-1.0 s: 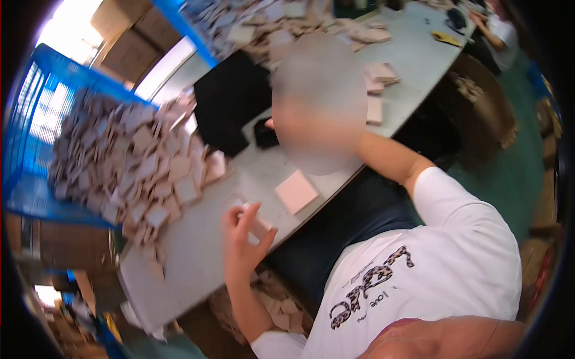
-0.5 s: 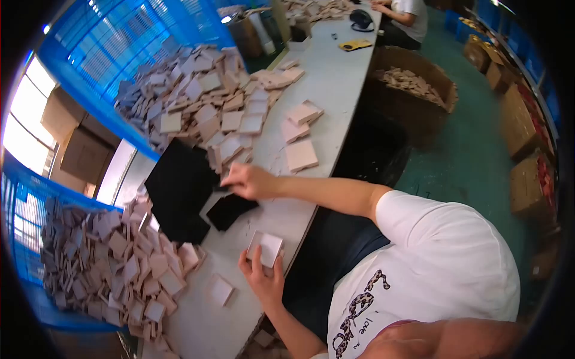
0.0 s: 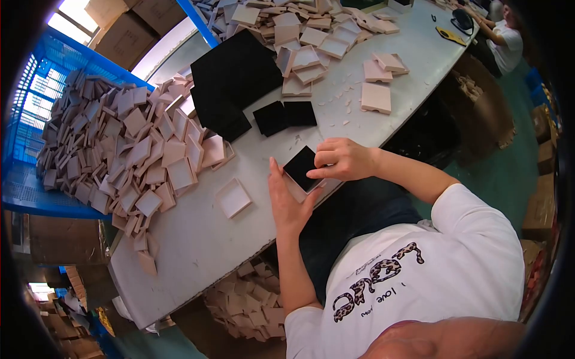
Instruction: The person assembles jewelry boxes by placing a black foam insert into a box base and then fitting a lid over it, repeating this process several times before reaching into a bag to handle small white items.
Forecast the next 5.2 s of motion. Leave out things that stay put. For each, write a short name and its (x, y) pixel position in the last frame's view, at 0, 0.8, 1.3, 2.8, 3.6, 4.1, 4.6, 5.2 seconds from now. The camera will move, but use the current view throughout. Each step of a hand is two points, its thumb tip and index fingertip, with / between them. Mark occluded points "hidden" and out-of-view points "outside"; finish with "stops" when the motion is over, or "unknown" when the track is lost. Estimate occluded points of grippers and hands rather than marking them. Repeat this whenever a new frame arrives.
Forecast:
pink box base: (304, 171) (313, 174) (295, 190) hidden hidden hidden hidden hidden
pink box base: (234, 198) (234, 198) (234, 198) (307, 176) (307, 174) (295, 188) (301, 184) (247, 281)
black foam insert: (299, 113) (299, 113) (299, 113) (305, 171) (306, 172) hidden hidden hidden
pink box lid: (376, 98) (374, 97) (301, 181) hidden hidden hidden hidden hidden
pink box lid: (376, 72) (376, 72) (376, 72) (376, 72) (320, 106) (296, 180) (302, 181) (248, 275)
pink box lid: (388, 62) (388, 62) (388, 62) (388, 62) (388, 62) (388, 62) (388, 62) (364, 65)
left hand: (318, 188)/(271, 159) (317, 189)/(295, 162) (314, 195)/(266, 167) (320, 186)/(290, 161) (318, 186)/(301, 163) (321, 189)/(260, 165) (322, 190)/(301, 156) (264, 270)/(235, 273)
right hand: (326, 175)/(311, 176) (373, 112)/(377, 87) (316, 199)/(292, 178) (328, 191)/(313, 181) (333, 111)/(320, 101) (304, 202)/(284, 180) (307, 189)/(290, 163) (362, 75)/(365, 59)

